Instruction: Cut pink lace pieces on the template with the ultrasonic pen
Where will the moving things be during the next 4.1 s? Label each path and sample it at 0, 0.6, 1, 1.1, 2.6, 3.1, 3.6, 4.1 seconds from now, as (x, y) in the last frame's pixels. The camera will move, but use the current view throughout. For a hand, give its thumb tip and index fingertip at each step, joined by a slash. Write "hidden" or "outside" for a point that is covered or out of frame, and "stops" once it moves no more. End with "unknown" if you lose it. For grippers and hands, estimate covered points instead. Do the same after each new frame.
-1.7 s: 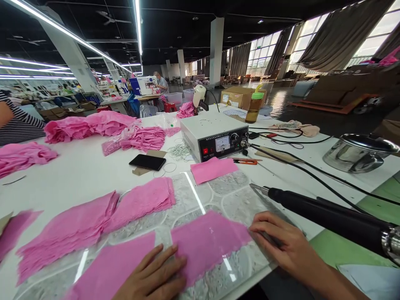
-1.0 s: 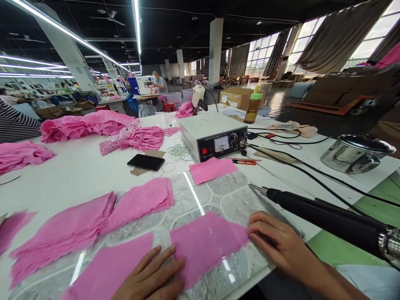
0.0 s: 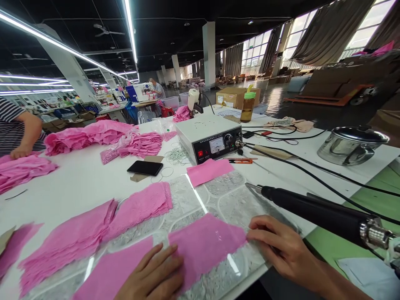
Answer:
black ultrasonic pen: (317, 212) (317, 212) (317, 212) (317, 212) (311, 199) (307, 202) (307, 202) (303, 188)
left hand: (178, 295)/(186, 274) (211, 268)/(224, 247) (234, 266)/(242, 243) (235, 267)/(244, 244) (237, 275)/(242, 246) (237, 276)/(243, 246) (238, 274)/(242, 245) (252, 253)/(246, 211)
right hand: (260, 236)/(247, 238) (265, 239)/(249, 240) (287, 214)/(286, 198) (290, 212)/(290, 191) (321, 192)/(297, 185) (317, 194)/(290, 189) (311, 193)/(291, 193) (308, 180)/(279, 179)

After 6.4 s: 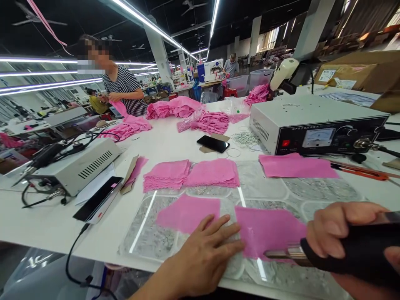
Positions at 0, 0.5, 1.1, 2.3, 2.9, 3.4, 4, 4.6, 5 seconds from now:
black ultrasonic pen: hidden (326, 251) (313, 242) (270, 231) (262, 231) (219, 214) (174, 197) (153, 199) (150, 199)
left hand: (223, 258)/(245, 246) (228, 258)/(247, 249) (204, 241)/(221, 232) (201, 259)/(213, 233) (201, 259)/(212, 233) (174, 224)/(189, 213) (146, 221)/(166, 219) (150, 223)/(167, 221) (149, 223)/(166, 222)

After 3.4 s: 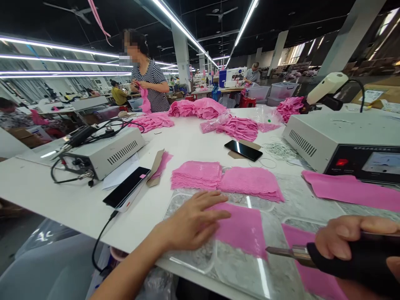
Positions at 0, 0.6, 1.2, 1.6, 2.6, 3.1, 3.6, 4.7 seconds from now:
black ultrasonic pen: (317, 233) (256, 200) (222, 198) (220, 197) (228, 183) (223, 184) (254, 166) (252, 163)
left hand: (218, 229)/(233, 219) (175, 218)/(198, 220) (178, 221)/(198, 222) (178, 220)/(198, 223) (173, 221)/(196, 223) (175, 220)/(195, 224) (175, 219)/(197, 218) (175, 219)/(196, 220)

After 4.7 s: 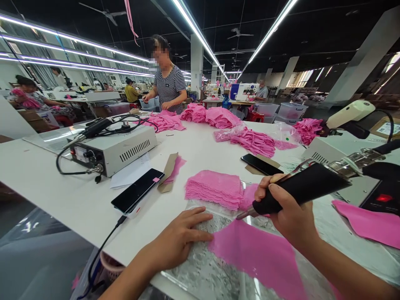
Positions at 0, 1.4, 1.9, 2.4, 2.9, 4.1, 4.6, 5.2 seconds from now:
black ultrasonic pen: (305, 186) (286, 192) (303, 188) (392, 204) outside outside outside outside
left hand: (190, 234)/(215, 240) (190, 236)/(215, 241) (190, 233)/(214, 239) (230, 248)/(250, 248) (278, 267)/(281, 252) (282, 271)/(287, 255) (281, 270)/(288, 255) (284, 282)/(290, 256)
right hand: (266, 184)/(272, 185) (250, 193)/(257, 192) (265, 188)/(270, 186) (335, 194)/(338, 193) (388, 204)/(377, 202) (354, 196)/(351, 194) (352, 198)/(348, 198) (357, 197)/(354, 198)

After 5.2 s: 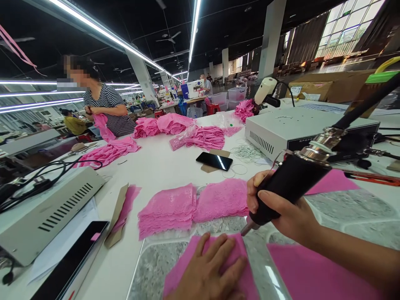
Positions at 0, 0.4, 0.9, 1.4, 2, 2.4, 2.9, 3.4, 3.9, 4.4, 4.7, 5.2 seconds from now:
black ultrasonic pen: (291, 183) (307, 198) (301, 198) (304, 198) (321, 213) (318, 219) (315, 198) (267, 192) (263, 187) (261, 188) (259, 188) (258, 190)
left hand: (246, 295)/(245, 259) (248, 296)/(246, 260) (246, 294)/(246, 261) (247, 294)/(248, 261) (240, 298)/(246, 265) outside/(247, 265) (238, 299)/(239, 259) (213, 294)/(219, 259) outside/(227, 258) stops
right hand: (257, 191)/(259, 189) (269, 207)/(269, 202) (265, 206)/(265, 203) (264, 208)/(267, 205) (280, 224)/(277, 219) (275, 227)/(274, 222) (271, 210)/(270, 204) (232, 201)/(236, 196) (230, 197)/(234, 193) (227, 199)/(233, 196) (229, 199)/(233, 195) (225, 201)/(232, 199)

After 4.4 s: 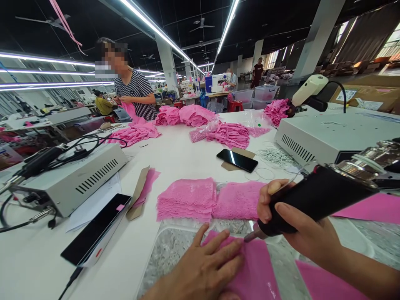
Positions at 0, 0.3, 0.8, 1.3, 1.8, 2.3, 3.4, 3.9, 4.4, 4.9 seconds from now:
black ultrasonic pen: (320, 196) (318, 195) (315, 197) (307, 195) (284, 194) (282, 196) (304, 191) outside outside outside
left hand: outside/(246, 259) outside/(244, 260) outside/(245, 259) (218, 295)/(223, 252) outside/(222, 252) (222, 299)/(223, 254) (207, 276)/(216, 248) outside outside outside
right hand: (270, 199)/(273, 198) (272, 200)/(273, 196) (267, 202)/(271, 201) (261, 199)/(263, 196) (244, 201)/(247, 197) (243, 202)/(246, 199) (261, 198)/(261, 193) outside outside outside/(386, 215)

